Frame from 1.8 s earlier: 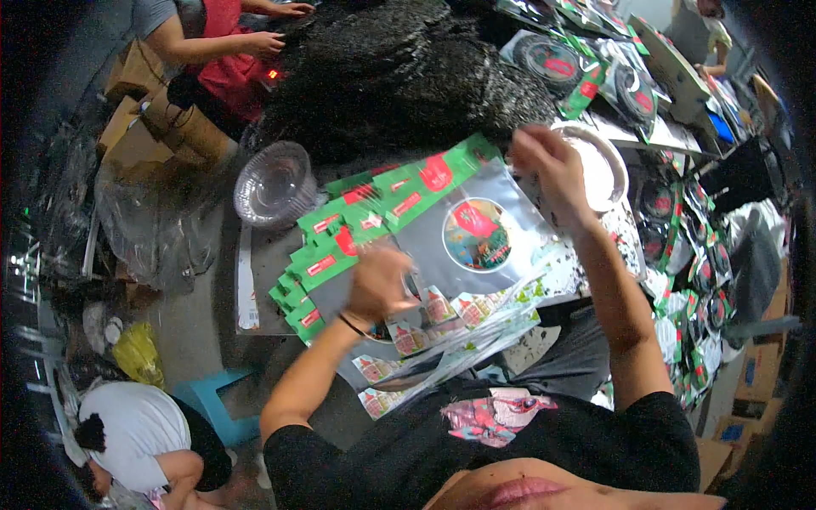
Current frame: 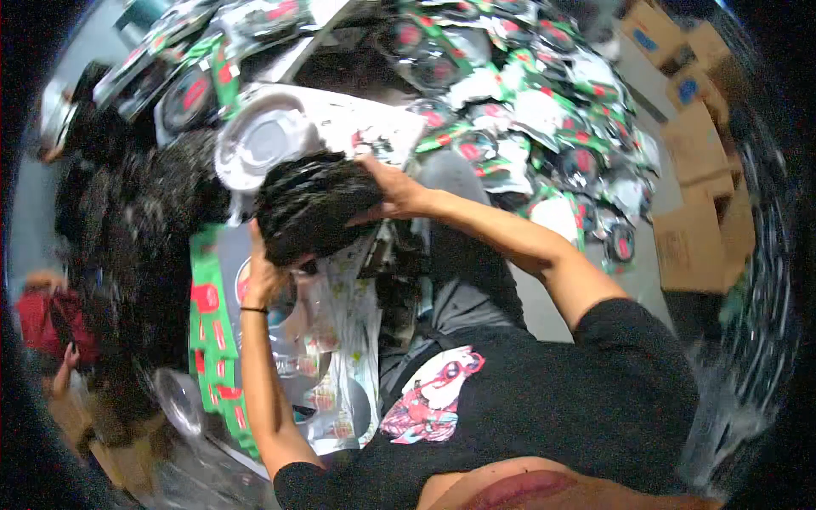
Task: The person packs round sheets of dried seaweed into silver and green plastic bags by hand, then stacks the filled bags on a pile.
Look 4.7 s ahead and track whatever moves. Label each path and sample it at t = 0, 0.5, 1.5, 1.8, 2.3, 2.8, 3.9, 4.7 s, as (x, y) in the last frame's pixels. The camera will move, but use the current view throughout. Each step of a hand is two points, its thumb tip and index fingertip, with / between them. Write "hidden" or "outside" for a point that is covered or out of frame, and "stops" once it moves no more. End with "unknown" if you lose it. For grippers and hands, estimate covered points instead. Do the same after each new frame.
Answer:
round dried seaweed stack: (316, 207) (264, 271) (285, 280) (285, 286) (303, 280) (298, 275) (269, 262) (303, 269)
left hand: (270, 219)/(278, 201) (223, 288)/(222, 279) (270, 303)/(236, 276) (273, 305)/(229, 279) (277, 281)/(267, 286) (278, 301)/(289, 305) (252, 277)/(254, 267) (285, 290)/(272, 282)
right hand: (364, 225)/(353, 162) (265, 242)/(282, 215) (290, 264)/(274, 220) (304, 268)/(276, 226) (285, 301)/(262, 271) (281, 283)/(256, 253) (267, 278)/(246, 268) (314, 259)/(319, 219)

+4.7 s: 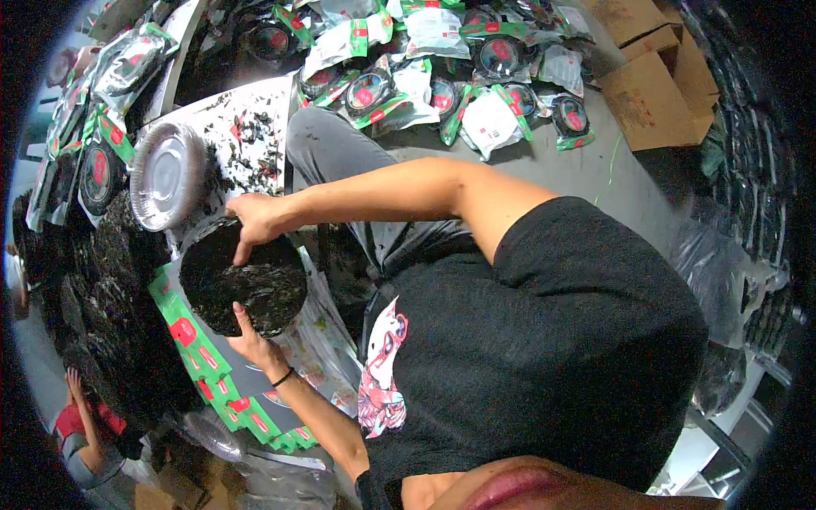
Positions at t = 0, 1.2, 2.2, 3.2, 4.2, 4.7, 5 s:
round dried seaweed stack: (242, 278) (289, 161) (285, 291) (287, 266) (275, 298) (270, 307) (252, 301)
silver and green plastic bag: (204, 312) (204, 312) (218, 310) (200, 320) (183, 340) (172, 338) (169, 336)
left hand: (235, 304)/(227, 301) (298, 277)/(267, 278) (257, 314)/(264, 308) (224, 232)/(223, 230) (191, 241)/(210, 254) (192, 246)/(216, 257) (175, 241)/(201, 248)
right hand: (244, 266)/(236, 226) (314, 142)/(315, 136) (285, 265)/(279, 250) (275, 241)/(270, 213) (220, 272)/(209, 235) (255, 286)/(234, 257) (257, 304)/(245, 252)

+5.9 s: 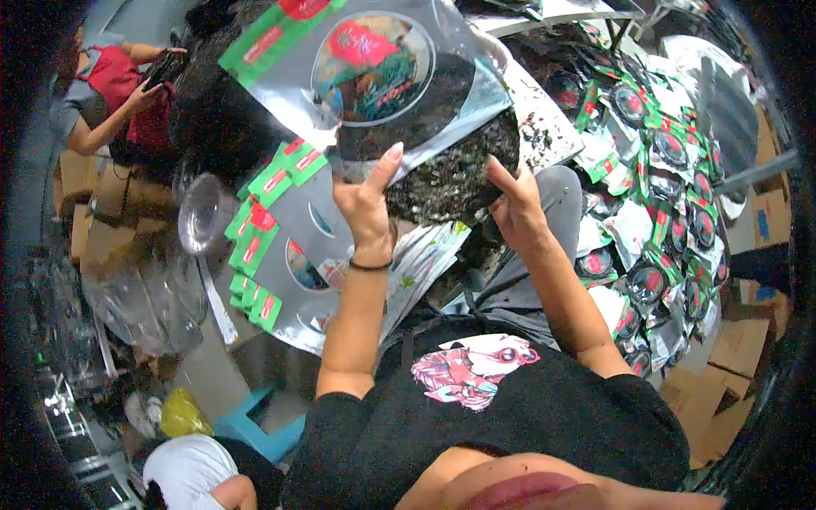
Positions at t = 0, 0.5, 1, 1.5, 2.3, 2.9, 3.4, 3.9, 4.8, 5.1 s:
round dried seaweed stack: (433, 143) (478, 97) (416, 97) (431, 89) (457, 69) hidden hidden hidden hidden hidden
silver and green plastic bag: (367, 74) (433, 53) (379, 89) (414, 77) (452, 62) hidden hidden hidden hidden hidden
round dried seaweed stack: hidden hidden hidden hidden hidden hidden (195, 58) (198, 26) (365, 189) (372, 195)
clear round plastic tray: (205, 214) (205, 214) (205, 214) (205, 214) (205, 214) (179, 227) (180, 228) (176, 227) (302, 234) (309, 231)
left hand: (401, 155)/(373, 136) (460, 162)/(394, 128) (401, 148)/(396, 131) (509, 170)/(462, 88) (477, 267)/(499, 246) (212, 243)/(197, 242) (201, 240)/(202, 239) (180, 226)/(178, 224) (373, 276)/(375, 264) (335, 203)/(322, 203)
right hand: (475, 167)/(479, 150) (485, 150)/(505, 133) (437, 175)/(450, 144) (461, 165)/(486, 144) (506, 84)/(502, 75) (380, 203)/(377, 202) (178, 69)/(218, 84) (206, 34)/(228, 59) (400, 168)/(418, 158) (409, 181)/(443, 158)

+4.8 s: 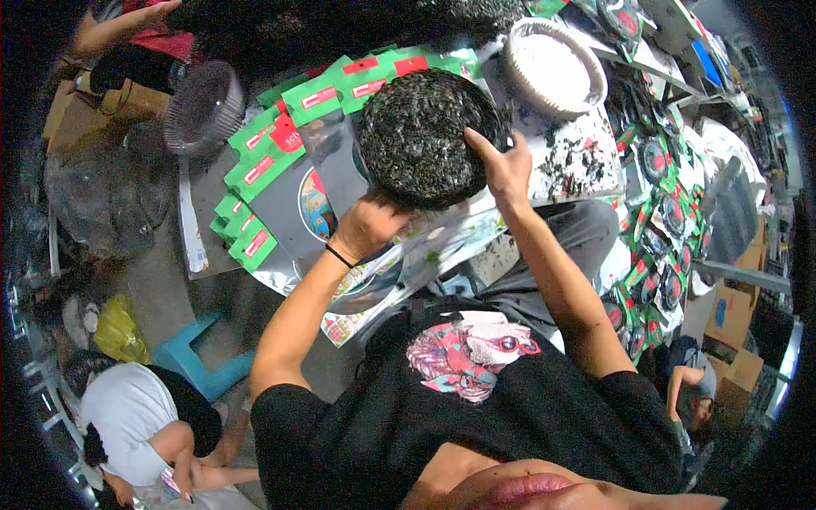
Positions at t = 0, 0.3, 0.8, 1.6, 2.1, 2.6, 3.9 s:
round dried seaweed stack: (427, 138) (432, 147) (458, 143) (524, 190) (633, 230) (575, 229) (435, 206)
silver and green plastic bag: (414, 127) (414, 127) (414, 127) (414, 127) (433, 141) (418, 141) (398, 94)
left hand: (401, 225)/(407, 213) (399, 140)/(379, 134) (425, 161)/(396, 126) (499, 218)/(470, 169) (440, 217)/(446, 199) (445, 197)/(438, 196) (413, 122)/(406, 122)
right hand: (471, 133)/(485, 130) (467, 147)/(499, 139) (495, 158)/(504, 107) (546, 200)/(556, 182) (653, 262)/(646, 245) (610, 233)/(605, 224) (443, 191)/(455, 170)

